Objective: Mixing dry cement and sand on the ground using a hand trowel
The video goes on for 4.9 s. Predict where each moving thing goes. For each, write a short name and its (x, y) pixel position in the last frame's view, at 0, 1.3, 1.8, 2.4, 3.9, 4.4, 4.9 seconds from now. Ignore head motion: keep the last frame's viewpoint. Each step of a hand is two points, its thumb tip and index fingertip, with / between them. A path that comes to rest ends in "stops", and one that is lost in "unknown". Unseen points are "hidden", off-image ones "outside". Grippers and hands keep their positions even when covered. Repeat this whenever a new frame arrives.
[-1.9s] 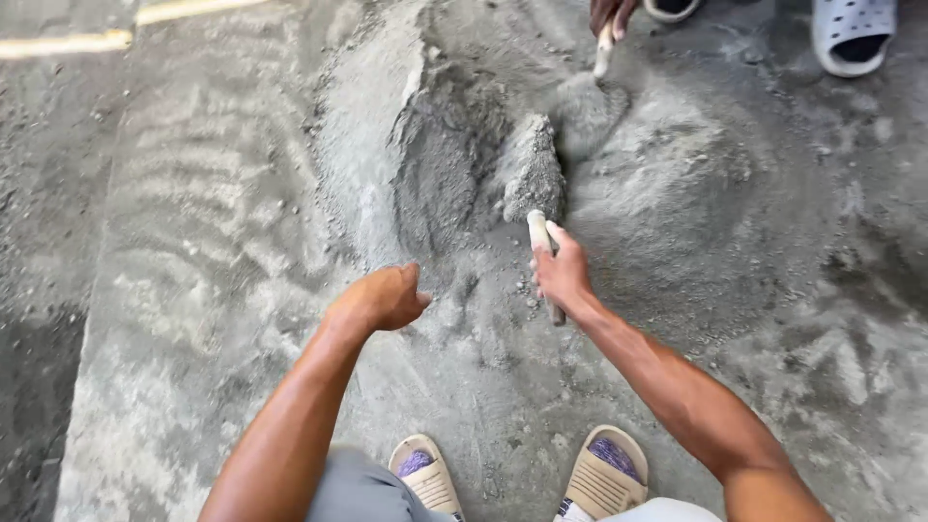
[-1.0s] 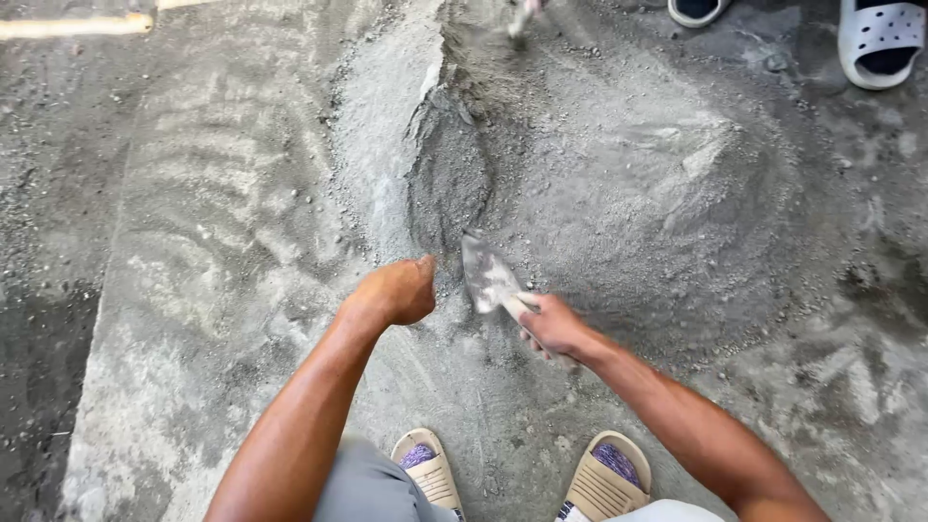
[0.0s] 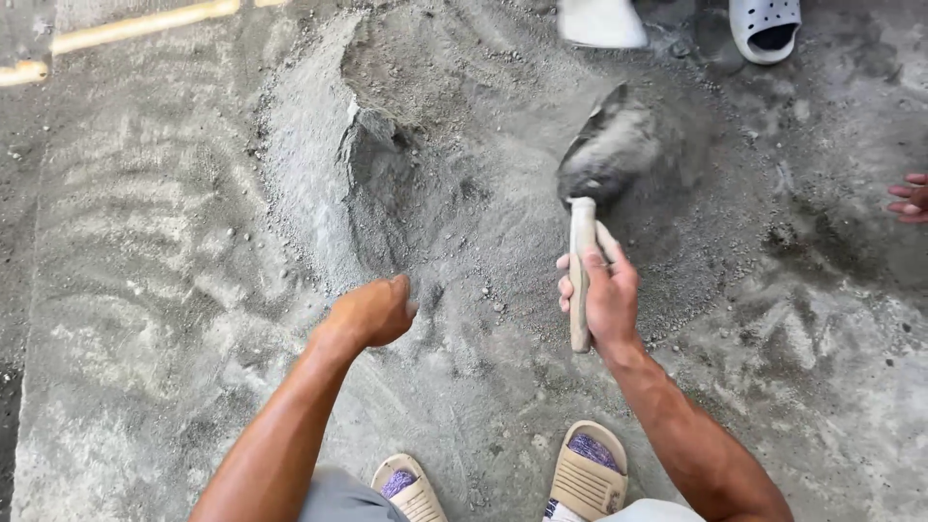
hand trowel with pale wooden handle: (586, 203) (407, 266) (564, 191) (367, 273) (499, 208) (605, 186) (595, 176)
left hand: (411, 304)/(400, 305) (421, 302)/(413, 305) (555, 244)/(538, 234) (369, 324)/(352, 311) (510, 257)/(499, 245) (598, 245)/(584, 231) (580, 246)/(565, 218)
right hand: (585, 246)/(589, 221) (448, 428)/(426, 382) (448, 435)/(430, 388) (465, 433)/(441, 393) (469, 455)/(443, 411) (477, 456)/(450, 414) (469, 442)/(452, 402)

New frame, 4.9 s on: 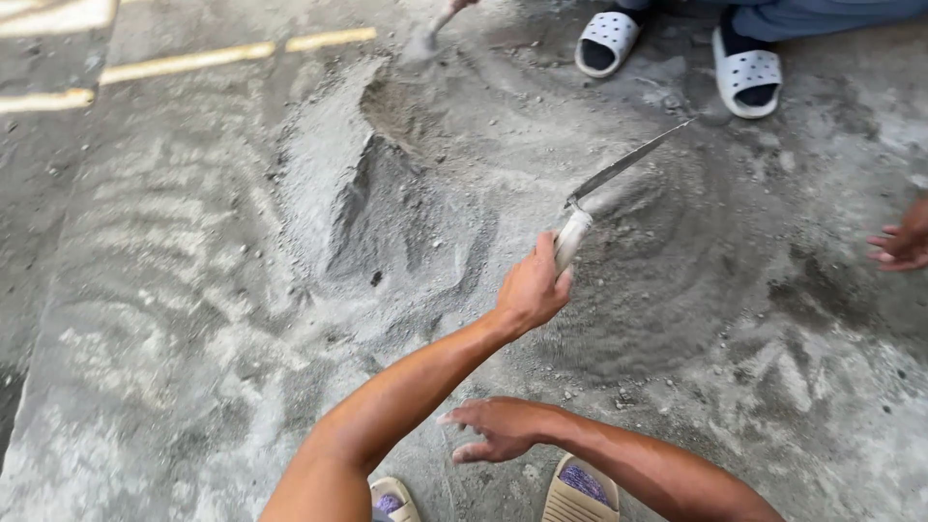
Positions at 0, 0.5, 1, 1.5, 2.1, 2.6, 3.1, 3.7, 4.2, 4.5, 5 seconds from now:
hand trowel with pale wooden handle: (583, 207) (476, 190) (385, 347) (407, 349) (460, 288) (464, 269) (576, 234) (499, 191) (421, 330) (444, 241) (452, 226)
left hand: (568, 271)/(555, 245) (480, 222)/(469, 226) (350, 246)/(334, 254) (377, 256)/(364, 255) (391, 266)/(376, 261) (402, 276)/(391, 257) (463, 285)/(454, 268) (430, 300)/(415, 288) (373, 304)/(360, 289) (391, 305)/(381, 293) (411, 304)/(403, 290)
right hand: (455, 457)/(441, 418) (502, 240)/(478, 253) (387, 372)/(393, 349) (427, 352)/(431, 363) (465, 304)/(469, 318) (465, 293)/(465, 307) (572, 261)/(558, 267) (498, 227)/(482, 232) (421, 361)/(433, 341) (436, 265)/(445, 262) (453, 261)/(465, 251)

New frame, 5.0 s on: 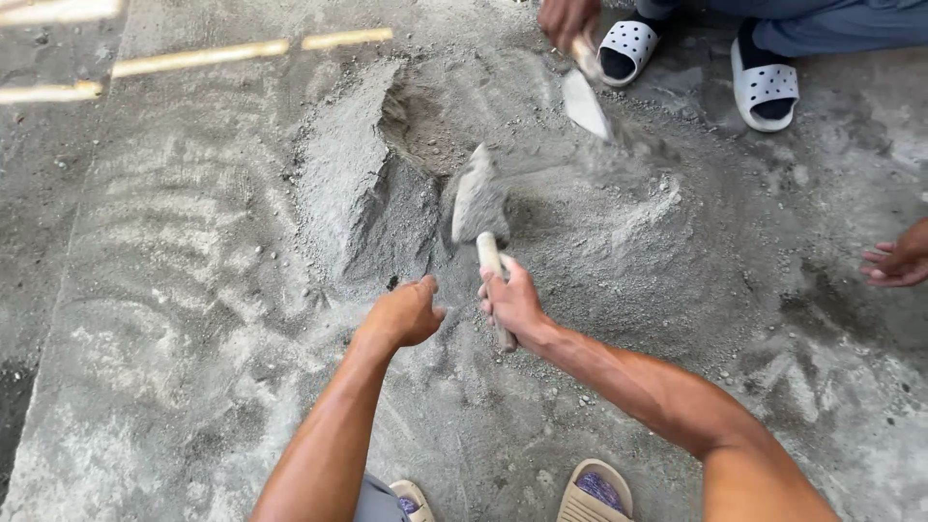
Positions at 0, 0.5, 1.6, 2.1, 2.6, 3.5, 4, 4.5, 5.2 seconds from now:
hand trowel with pale wooden handle: (484, 235) (610, 187) (438, 257) (528, 247) (513, 259) (433, 243) (501, 259) (563, 231) (490, 272)
left hand: (442, 311)/(432, 296) (452, 323)/(440, 309) (405, 326)/(393, 315) (453, 325)/(449, 312) (434, 316)/(435, 301) (382, 319)/(364, 300) (428, 313)/(412, 295) (441, 301)/(426, 280) (431, 320)/(409, 298)
right hand: (486, 271)/(495, 259) (582, 227)/(582, 221) (435, 285)/(443, 281) (515, 288)/(523, 278) (506, 307)/(504, 303) (422, 275)/(433, 269) (496, 298)/(504, 288) (558, 286)/(550, 272) (486, 301)/(488, 313)

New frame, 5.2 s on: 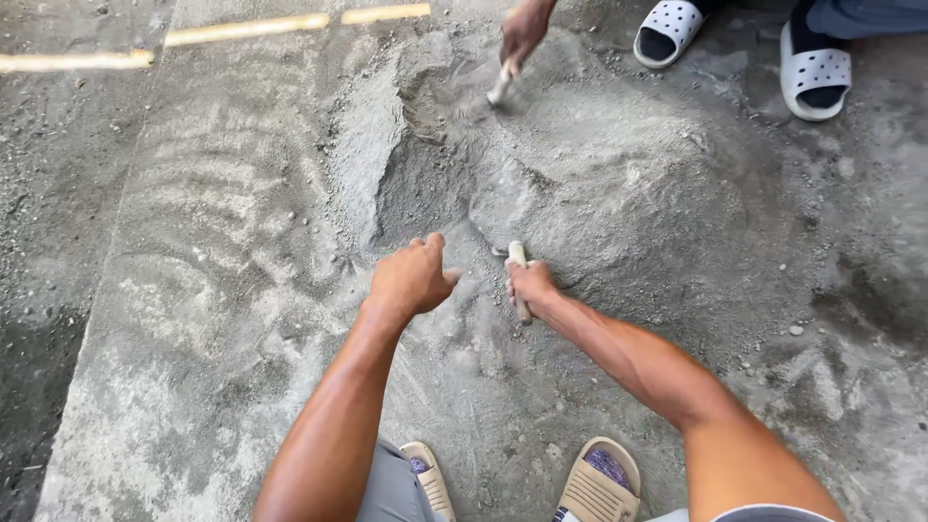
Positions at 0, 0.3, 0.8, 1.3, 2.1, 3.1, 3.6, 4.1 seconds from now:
hand trowel with pale wooden handle: (515, 242) (522, 248) (580, 217) (626, 172) (318, 211) (460, 234) (641, 206) (558, 223)
left hand: (455, 276)/(435, 255) (456, 281)/(440, 259) (488, 280)/(470, 261) (502, 260)/(482, 259) (346, 247)/(340, 249) (461, 279)/(456, 273) (624, 248)/(609, 248) (520, 257)/(514, 239)
right hand: (509, 270)/(510, 282) (518, 271)/(521, 279) (577, 251)/(569, 256) (627, 209)/(589, 205) (464, 382)/(459, 344) (473, 444)/(464, 409) (478, 452)/(482, 418) (492, 447)/(492, 412)

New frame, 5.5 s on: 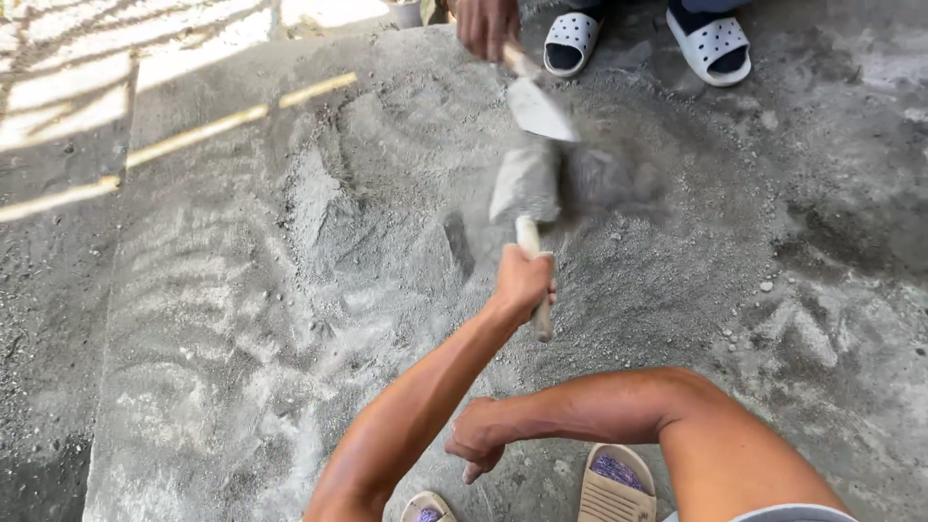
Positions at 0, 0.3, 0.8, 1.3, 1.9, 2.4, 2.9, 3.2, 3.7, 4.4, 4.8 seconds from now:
hand trowel with pale wooden handle: (526, 218) (563, 197) (510, 225) (362, 324) (444, 254) (532, 195) (541, 200) (379, 293) (306, 289) (406, 247) (494, 205)
left hand: (549, 259)/(542, 264) (581, 242)/(562, 238) (488, 270)/(491, 253) (383, 354)/(378, 361) (458, 291)/(452, 287) (541, 249)/(527, 238) (508, 244)/(504, 226) (366, 329)/(359, 324) (326, 317)/(326, 322) (418, 287)/(411, 285) (499, 258)/(488, 246)
right hand: (467, 486)/(470, 449) (471, 479)/(467, 443) (473, 475)/(472, 438) (479, 467)/(478, 432) (470, 463)/(467, 429) (473, 461)/(473, 427) (476, 460)/(478, 427) (487, 454)/(492, 421) (482, 442)/(484, 414) (478, 449)/(477, 417) (478, 458)/(478, 424)

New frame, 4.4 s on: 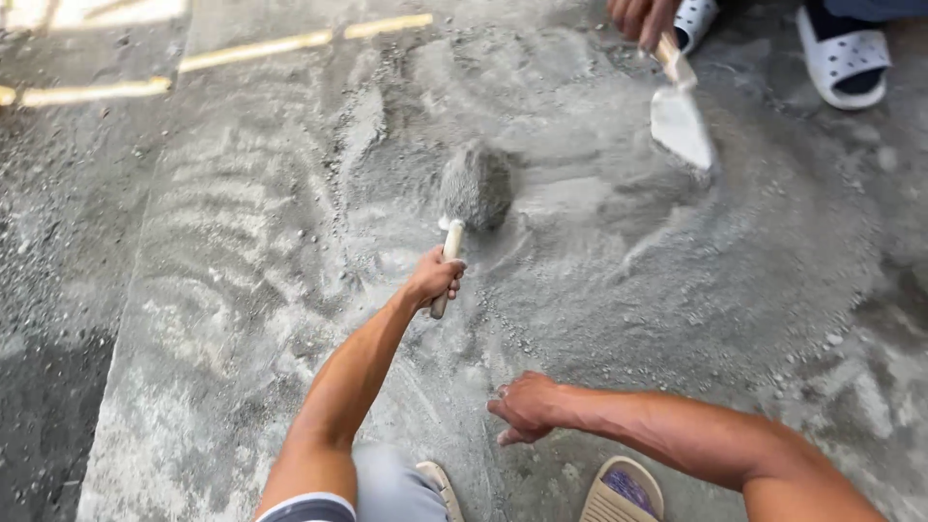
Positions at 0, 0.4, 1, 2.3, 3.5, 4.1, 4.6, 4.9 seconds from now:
hand trowel with pale wooden handle: (460, 220) (576, 200) (616, 194) (512, 233) (375, 246) (393, 198) (471, 209) (533, 195)
left hand: (464, 265)/(457, 261) (569, 258)/(558, 242) (560, 238)/(561, 223) (528, 278)/(516, 271) (372, 288)/(363, 275) (397, 239)/(386, 221) (471, 254)/(465, 247) (523, 256)/(516, 242)
right hand: (499, 445)/(502, 411) (499, 456)/(502, 420) (503, 463)/(505, 424) (482, 447)/(486, 412) (505, 435)/(509, 405) (513, 426)/(516, 399) (503, 427)/(506, 393) (500, 449)/(515, 418)

